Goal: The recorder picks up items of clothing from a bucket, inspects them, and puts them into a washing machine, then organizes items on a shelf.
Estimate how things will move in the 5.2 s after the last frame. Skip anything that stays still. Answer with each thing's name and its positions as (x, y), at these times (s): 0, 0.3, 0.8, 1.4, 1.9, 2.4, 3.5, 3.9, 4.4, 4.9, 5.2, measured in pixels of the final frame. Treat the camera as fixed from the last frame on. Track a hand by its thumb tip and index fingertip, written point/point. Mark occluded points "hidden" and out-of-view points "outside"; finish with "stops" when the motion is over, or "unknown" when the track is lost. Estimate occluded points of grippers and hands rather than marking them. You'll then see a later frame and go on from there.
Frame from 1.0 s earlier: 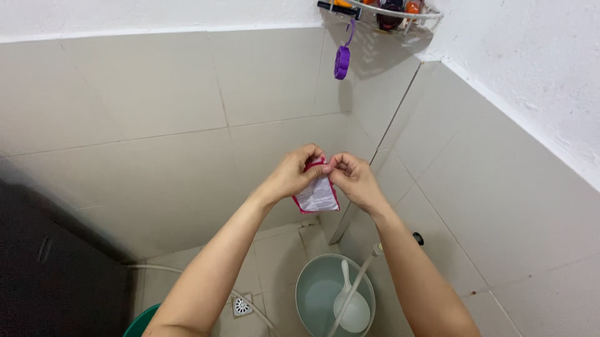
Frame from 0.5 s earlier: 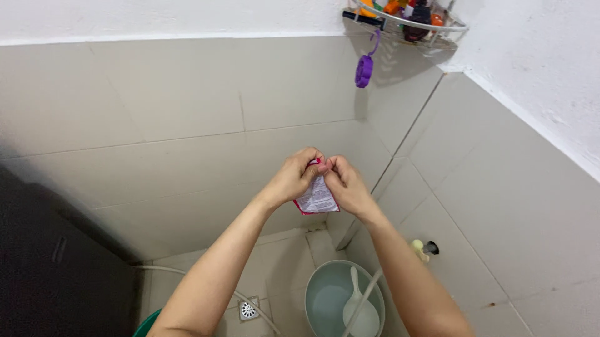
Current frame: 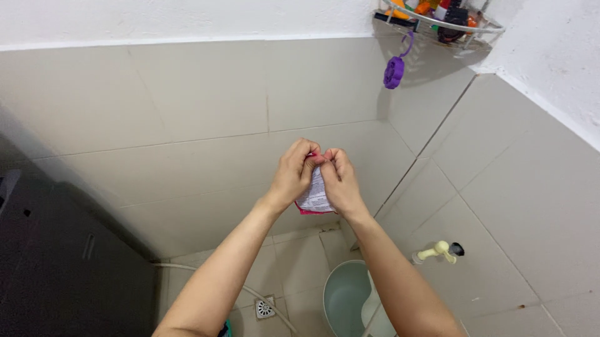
pink and white sachet: (316, 187) (300, 189) (295, 184) (335, 151) (400, 99) (412, 79) outside outside outside outside outside
left hand: (317, 156)/(316, 152) (304, 154)/(300, 152) (302, 150)/(296, 147) (344, 123)/(339, 119) (384, 108)/(373, 84) (391, 105)/(390, 87) (391, 21)/(387, 6) outside (398, 5)/outside outside outside
right hand: (324, 160)/(322, 159) (310, 157)/(307, 158) (314, 156)/(310, 153) (326, 169)/(328, 161) (390, 120)/(390, 115) (403, 101)/(401, 93) (384, 57)/(421, 23) (387, 33)/outside (397, 33)/outside (398, 10)/outside outside

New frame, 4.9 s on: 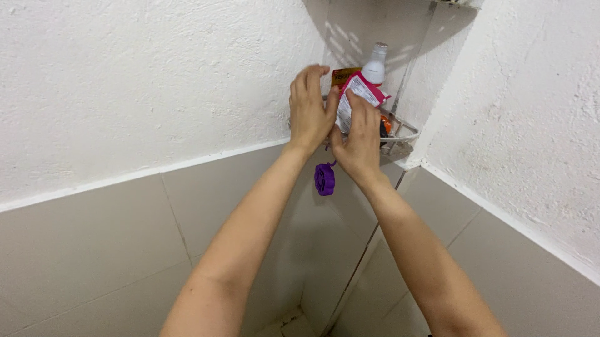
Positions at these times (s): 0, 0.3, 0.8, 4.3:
pink and white sachet: (356, 101) (353, 100) (343, 117) (343, 117)
left hand: (334, 90)/(325, 67) (336, 45)/(327, 19) outside unknown
right hand: (337, 127)/(350, 91) (335, 117)/(349, 78) (336, 78)/(350, 32) outside

